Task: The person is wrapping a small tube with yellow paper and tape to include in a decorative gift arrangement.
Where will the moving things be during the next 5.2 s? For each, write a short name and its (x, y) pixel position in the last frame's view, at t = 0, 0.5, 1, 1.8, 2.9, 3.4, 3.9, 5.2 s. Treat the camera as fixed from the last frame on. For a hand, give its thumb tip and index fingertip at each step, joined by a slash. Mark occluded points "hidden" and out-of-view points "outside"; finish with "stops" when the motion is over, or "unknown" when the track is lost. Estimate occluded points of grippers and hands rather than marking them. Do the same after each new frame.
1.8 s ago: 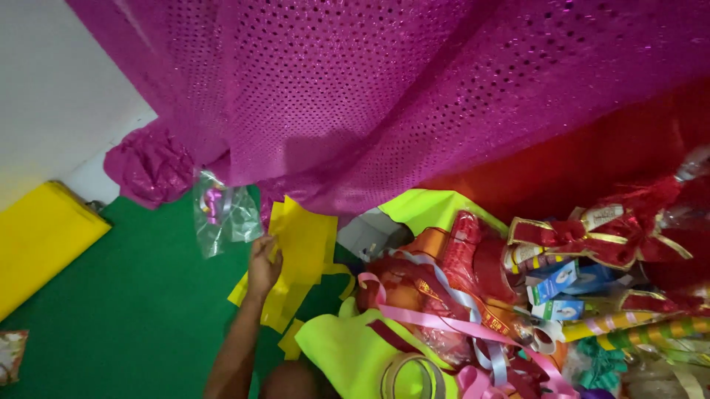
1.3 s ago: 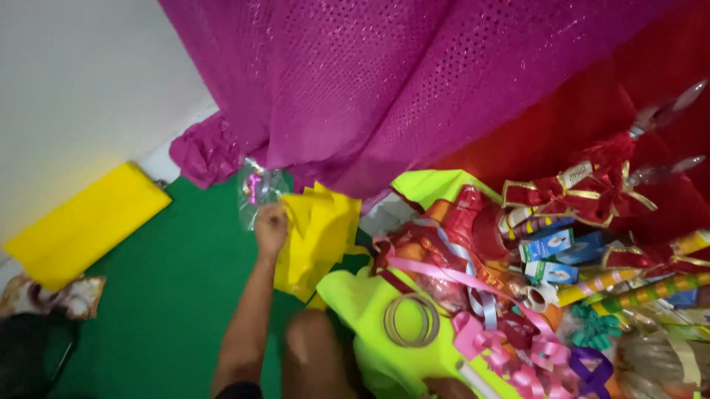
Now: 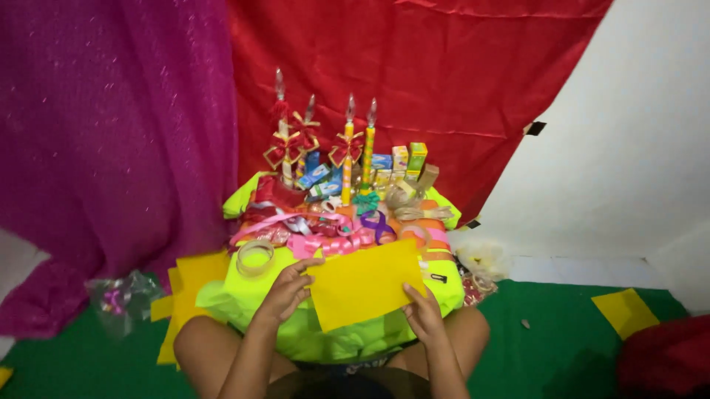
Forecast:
wide yellow paper sheet: (365, 284) (348, 301) (344, 296) (279, 293) (188, 296) (196, 285) (196, 285) hidden
narrow yellow paper sheet: hidden hidden hidden hidden hidden (193, 330) (187, 313) (360, 266)
left hand: (314, 278)/(321, 262) (303, 284)/(303, 271) (306, 276)/(304, 261) (231, 298)/(238, 292) (160, 322)/(162, 323) (195, 345)/(189, 346) (164, 310)/(167, 305) (312, 259)/(315, 247)
right hand: (405, 285)/(402, 271) (383, 298)/(379, 295) (380, 293)/(376, 293) (320, 270)/(331, 270) unknown

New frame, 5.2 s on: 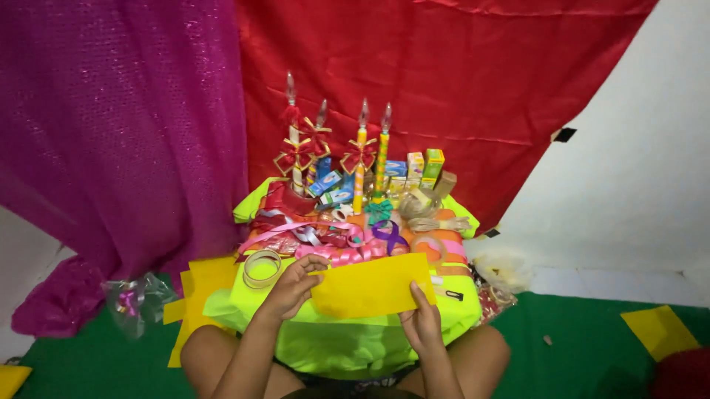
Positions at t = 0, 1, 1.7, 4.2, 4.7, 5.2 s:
wide yellow paper sheet: hidden hidden hidden (224, 312) (215, 297) (145, 278)
narrow yellow paper sheet: (372, 286) (359, 297) (260, 324) hidden hidden hidden
left hand: (322, 277)/(326, 265) (321, 281)/(321, 268) (218, 337)/(224, 324) (205, 317)/(208, 315) (196, 294)/(196, 298) (122, 280)/(119, 285)
right hand: (412, 285)/(410, 268) (401, 309)/(401, 310) (340, 293)/(335, 291) unknown

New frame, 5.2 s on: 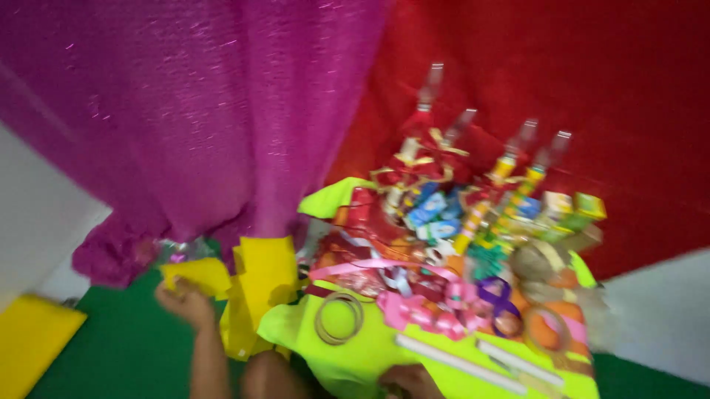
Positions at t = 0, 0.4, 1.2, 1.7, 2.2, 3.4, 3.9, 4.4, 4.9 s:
wide yellow paper sheet: (197, 277) (340, 372) (479, 383) (463, 373) (460, 377) outside (466, 368) (461, 374) (460, 393)
long white tube: (460, 364) (460, 364) hidden hidden hidden hidden hidden hidden (531, 386)
left hand: (174, 278)/(170, 281) (310, 376)/(301, 365) (422, 368)/(408, 328) (419, 361)/(414, 341) (425, 367)/(420, 353) (435, 380)/(459, 378) (396, 379)/(418, 372) (396, 388)/(413, 387) (391, 395)/(412, 394)
right hand: (381, 393)/(380, 386) outside/(387, 374) outside/(531, 394) (516, 387)/(515, 381) (515, 382)/(514, 377) outside outside outside/(530, 396) outside

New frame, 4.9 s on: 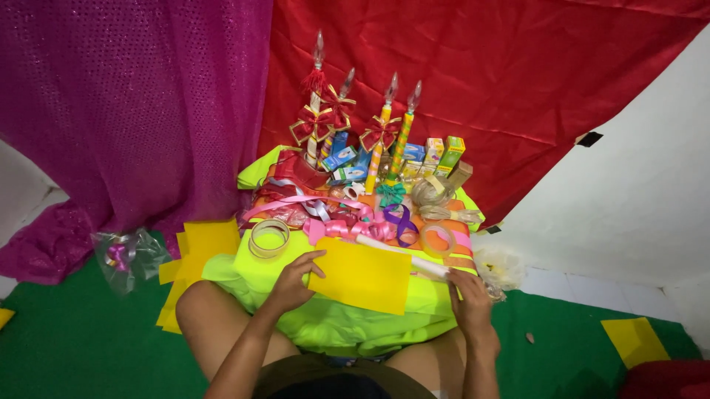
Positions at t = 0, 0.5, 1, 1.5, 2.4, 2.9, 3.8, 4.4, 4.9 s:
wide yellow paper sheet: (359, 276) (364, 277) (359, 281) (369, 281) (366, 284) (363, 285) (361, 287) stops
long white tube: (406, 257) (422, 247) (361, 267) (370, 268) (367, 264) stops
left hand: (308, 288)/(322, 280) (315, 289)/(324, 282) (306, 288)/(321, 284) (340, 269)/(351, 261) (347, 264)/(353, 257) (350, 261)/(353, 256) (351, 269)/(350, 259) (347, 269)/(345, 262) (358, 265)/(361, 246)
right hand: (450, 281)/(447, 275) (461, 284)/(465, 277) (404, 286)/(401, 273) (427, 283)/(423, 275) (397, 275)/(398, 264) (380, 267)/(383, 260) (383, 278)/(385, 266) stops

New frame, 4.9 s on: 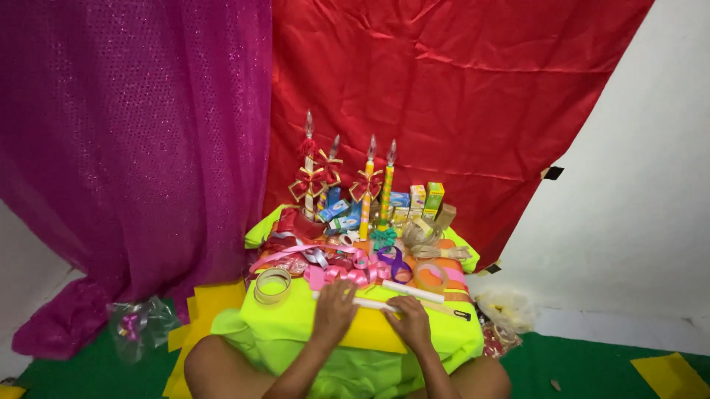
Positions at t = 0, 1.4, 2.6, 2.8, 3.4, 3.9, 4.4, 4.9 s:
left hand: (356, 300)/(357, 282) (374, 312)/(375, 304) (374, 310)/(375, 307) (373, 310)/(373, 308) (370, 310)/(371, 306) (370, 310)/(371, 307) (289, 296)/(286, 280) (285, 305)/(286, 296)
right hand: (382, 310)/(386, 303) (415, 301)/(409, 297) (407, 301)/(404, 302) (384, 309)/(385, 304) (381, 313)/(378, 306) (380, 312)/(379, 307) (404, 298)/(400, 290) (435, 309)/(423, 316)

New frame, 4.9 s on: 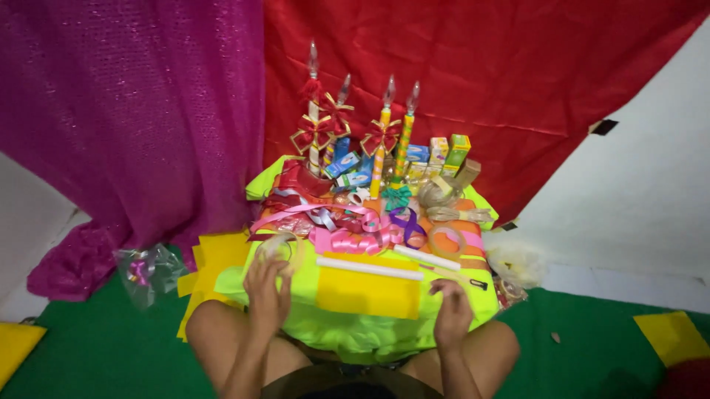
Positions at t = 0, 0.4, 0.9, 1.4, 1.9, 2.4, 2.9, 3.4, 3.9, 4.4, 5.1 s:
beige masking tape roll: (281, 254) (351, 306) (357, 310) (369, 305) (376, 285) (378, 287) (378, 289) (374, 287) (370, 282) (368, 283) (363, 290)
left hand: (286, 275)/(287, 266) (355, 329)/(355, 321) (367, 335)/(369, 326) (379, 330)/(381, 321) (388, 311)/(390, 298) (391, 314)/(392, 303) (391, 314)/(392, 301) (388, 314)/(390, 301) (382, 307)/(383, 297) (379, 309)/(382, 299) (375, 312)/(375, 303)
right hand: (451, 286)/(436, 292) (365, 325)/(371, 303) (382, 317)/(382, 314) (398, 316)/(398, 309) (411, 302)/(413, 289) (400, 307)/(401, 289) (402, 312)/(408, 312) (402, 297)/(401, 292) (395, 293)/(400, 291) (397, 299)/(401, 282) (386, 300)/(388, 296)

